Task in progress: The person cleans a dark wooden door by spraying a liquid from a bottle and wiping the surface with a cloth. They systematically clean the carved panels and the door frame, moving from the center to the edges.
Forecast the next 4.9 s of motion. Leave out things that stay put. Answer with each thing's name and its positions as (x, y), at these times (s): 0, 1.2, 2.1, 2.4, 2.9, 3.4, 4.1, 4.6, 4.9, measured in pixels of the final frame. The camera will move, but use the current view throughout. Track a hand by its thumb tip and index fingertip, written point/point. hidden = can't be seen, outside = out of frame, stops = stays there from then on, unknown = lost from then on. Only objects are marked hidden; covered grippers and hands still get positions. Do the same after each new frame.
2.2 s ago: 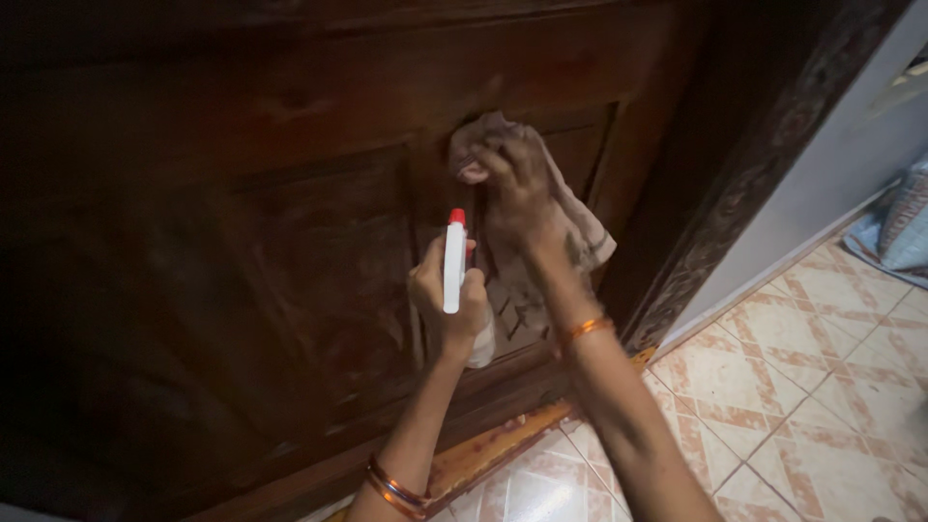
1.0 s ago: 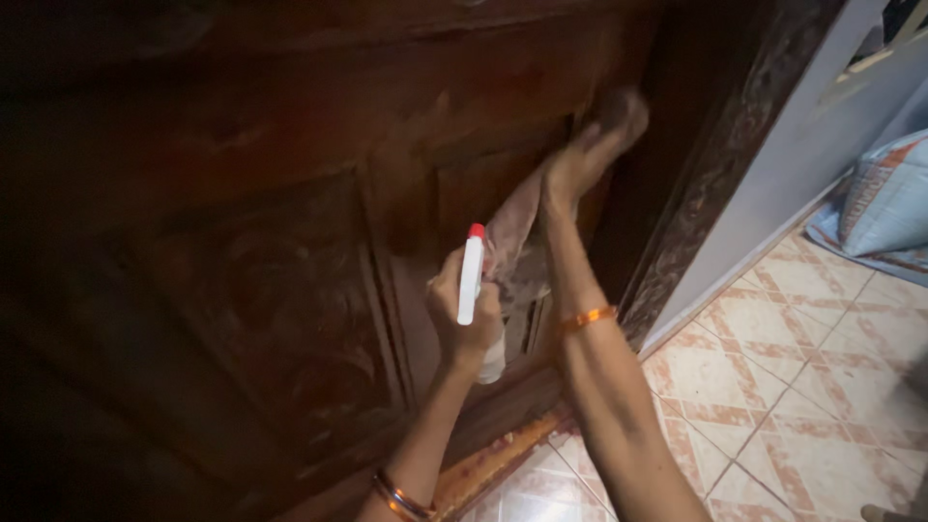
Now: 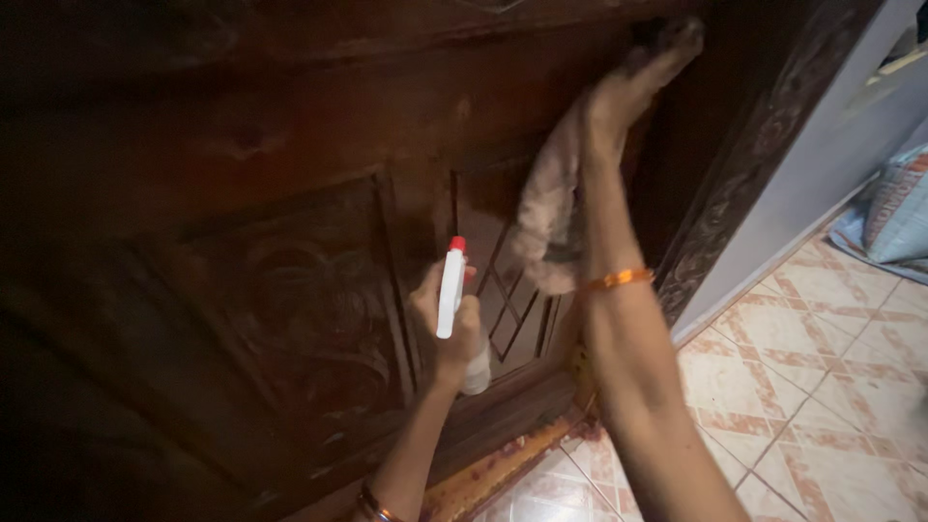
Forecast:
white spray bottle with red nozzle: (458, 312) (434, 333) (423, 339) (412, 350) (407, 344) (431, 351) (476, 339) (476, 352) (458, 374)
beige cleaning cloth: (568, 174) (535, 230) (507, 293) (502, 294) (495, 347) (523, 277) (568, 274) (574, 273) (555, 320)
left hand: (461, 303)/(462, 261) (438, 320)/(442, 286) (425, 326)/(422, 292) (415, 336)/(412, 298) (409, 335)/(405, 291) (434, 342)/(439, 304) (482, 328)/(487, 297) (491, 333)/(493, 322) (469, 347)/(470, 348)
right hand: (642, 46)/(697, 20) (489, 193)/(475, 170) (446, 292)/(444, 271) (447, 280)/(439, 257) (446, 327)/(452, 305) (511, 236)/(526, 215) (568, 240)/(594, 220) (564, 247)/(586, 233) (539, 293)/(559, 276)

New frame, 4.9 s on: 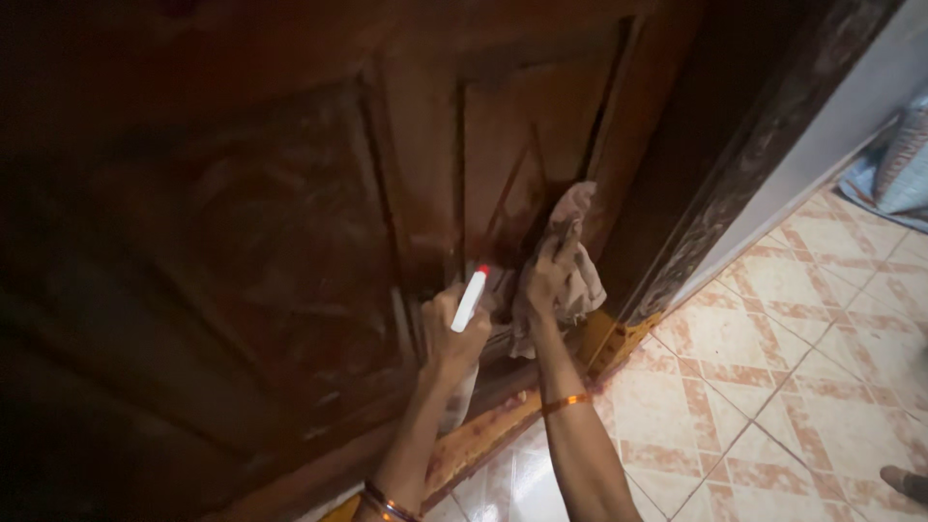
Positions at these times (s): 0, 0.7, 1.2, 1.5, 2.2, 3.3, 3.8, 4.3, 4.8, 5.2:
white spray bottle with red nozzle: (463, 331) (432, 339) (411, 319) (423, 319) (430, 331) (471, 322) (484, 314) (500, 304) (508, 297) (507, 301)
beige cleaning cloth: (566, 271) (511, 316) (496, 280) (494, 345) (495, 339) (541, 300) (571, 259) (543, 330) (597, 226) (560, 309)
left hand: (475, 301)/(475, 302) (442, 327)/(446, 299) (419, 309)/(419, 276) (427, 309)/(431, 277) (438, 320)/(441, 288) (478, 313)/(485, 280) (492, 305)/(498, 272) (509, 298)/(515, 266) (516, 289)/(522, 260) (515, 292)/(523, 264)
right hand: (549, 241)/(570, 223) (520, 279)/(536, 270) (444, 264)/(456, 235) (451, 336)/(460, 310) (459, 334)/(469, 307) (516, 278)/(544, 263) (560, 217)/(584, 195) (551, 286)/(570, 281) (589, 177)/(614, 156) (575, 261)/(606, 259)

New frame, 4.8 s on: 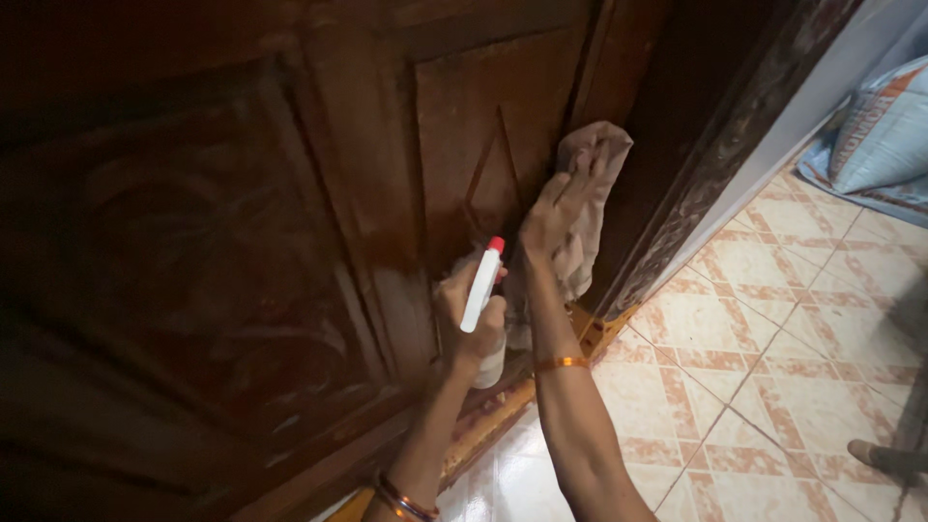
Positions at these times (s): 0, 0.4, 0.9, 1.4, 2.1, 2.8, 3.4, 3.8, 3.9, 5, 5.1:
white spray bottle with red nozzle: (483, 309) (482, 313) (464, 312) (439, 331) (418, 350) (417, 354) (414, 344) (411, 344) (398, 352) (399, 327) (395, 325)
beige cleaning cloth: (574, 225) (539, 314) (588, 189) (592, 191) (547, 285) (539, 292) (543, 178) (530, 228) (541, 191) (511, 171) (511, 161)
left hand: (491, 300)/(496, 267) (489, 304)/(497, 271) (472, 302)/(479, 269) (448, 322)/(457, 283) (424, 343)/(434, 305) (424, 339)/(431, 305) (419, 329)/(428, 294) (418, 330)/(429, 293) (405, 344)/(418, 300) (406, 311)/(416, 265) (397, 320)/(410, 269)
right hand: (564, 173)/(589, 150) (552, 262)/(584, 259) (573, 123)/(603, 103) (592, 105)/(640, 78) (535, 245)/(567, 238) (515, 259)/(529, 236) (484, 148)/(494, 101) (481, 177)/(488, 140) (505, 123)/(522, 80) (418, 97)/(423, 53) (421, 97)/(427, 49)

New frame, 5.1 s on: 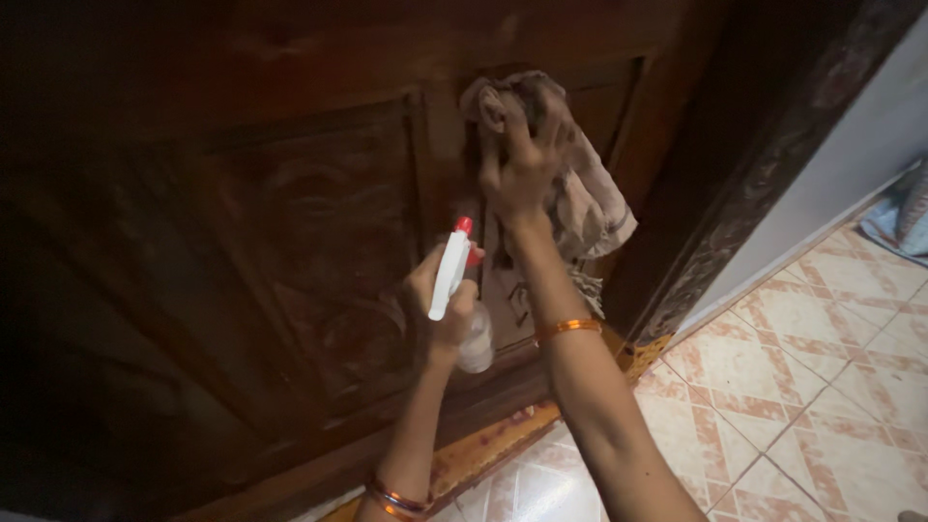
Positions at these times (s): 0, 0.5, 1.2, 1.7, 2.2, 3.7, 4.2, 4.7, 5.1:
white spray bottle with red nozzle: (457, 293) (421, 313) (371, 326) (394, 356) (379, 350) (331, 356) (327, 366) (311, 389) (317, 390)
beige cleaning cloth: (558, 177) (537, 247) (529, 199) (510, 285) (469, 314) (462, 279) (457, 326) (444, 351) (445, 341)
left hand: (459, 289)/(473, 252) (425, 305)/(435, 265) (371, 319)/(387, 287) (410, 321)/(411, 314) (388, 335)/(391, 310) (335, 342)/(346, 308) (332, 348)/(338, 310) (314, 368)/(324, 333) (323, 375)/(332, 343)
right hand: (495, 125)/(504, 92) (490, 219)/(488, 183) (475, 152)/(490, 118) (484, 252)/(500, 222) (419, 290)/(430, 266) (420, 240)/(419, 220) (414, 291)/(422, 280) (414, 316)/(414, 292) (413, 295)/(420, 283)

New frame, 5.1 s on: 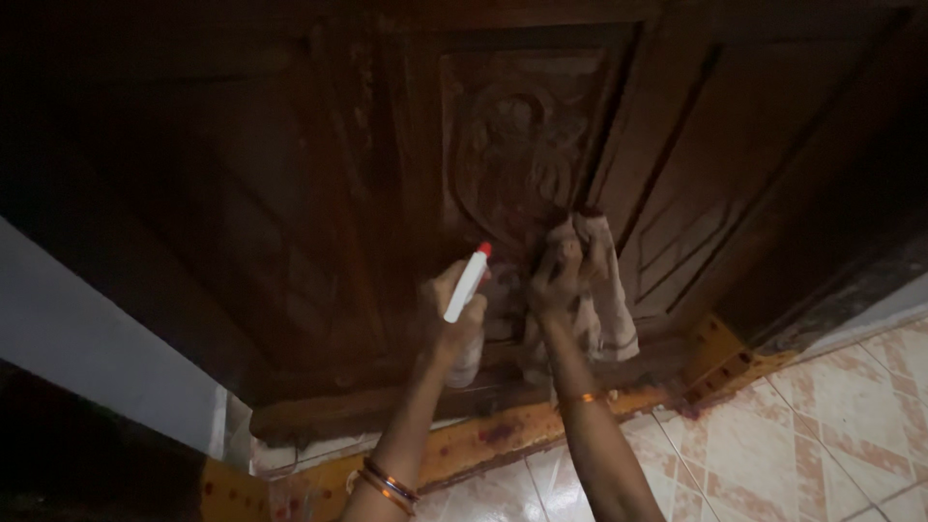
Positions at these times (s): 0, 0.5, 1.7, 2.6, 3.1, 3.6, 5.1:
white spray bottle with red nozzle: (464, 310) (468, 321) (424, 336) (397, 334) (390, 338) (379, 349) (394, 360)
beige cleaning cloth: (586, 293) (566, 338) (512, 350) (494, 343) (465, 304) (473, 337) (485, 363)
left hand: (473, 298)/(483, 270) (479, 308)/(487, 283) (432, 323)/(434, 292) (401, 319)/(401, 291) (397, 326)/(392, 291) (383, 340)/(380, 304) (411, 341)/(402, 323)
right hand: (561, 242)/(571, 230) (535, 304)/(546, 293) (478, 335)/(471, 310) (451, 333)/(445, 304) (432, 272)/(438, 242) (428, 312)/(429, 282) (446, 342)/(436, 326)

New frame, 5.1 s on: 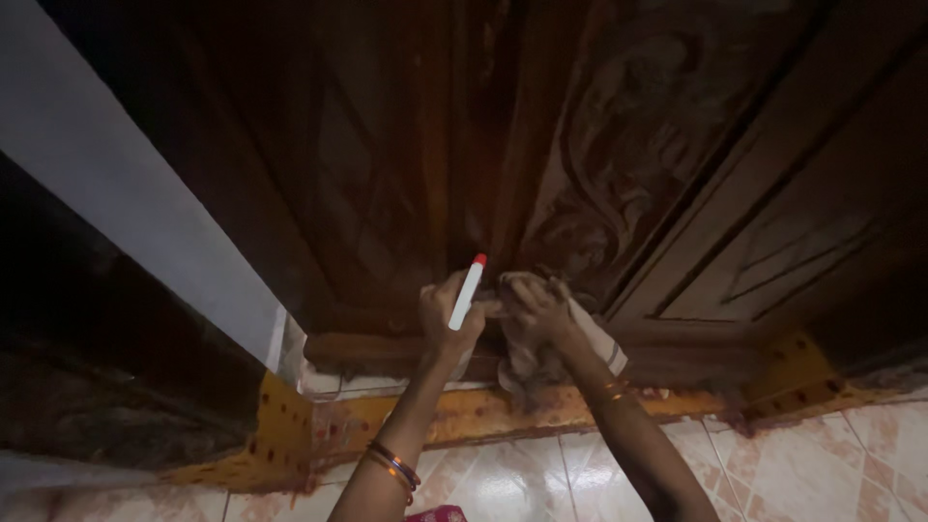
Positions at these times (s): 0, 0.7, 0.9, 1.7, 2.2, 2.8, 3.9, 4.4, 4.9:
white spray bottle with red nozzle: (463, 312) (473, 317) (479, 318) (495, 319) (505, 317) (499, 312) (475, 319) (503, 315) (517, 318)
beige cleaning cloth: (548, 334) (550, 362) (551, 360) (616, 355) (601, 340) (572, 342) (569, 343) (565, 347) (590, 353)
left hand: (482, 296)/(475, 276) (484, 309)/(482, 278) (485, 311)/(489, 279) (503, 313)/(510, 283) (513, 313)/(519, 282) (506, 303)/(513, 277) (485, 313)/(492, 284) (510, 313)/(518, 282) (523, 314)/(533, 288)
right hand: (511, 304)/(504, 286) (509, 351)/(504, 333) (528, 336)/(523, 320) (619, 332)/(615, 321) (592, 306)/(592, 300) (510, 320)/(514, 304) (559, 325)/(554, 301) (547, 317)/(544, 291) (585, 329)/(586, 302)

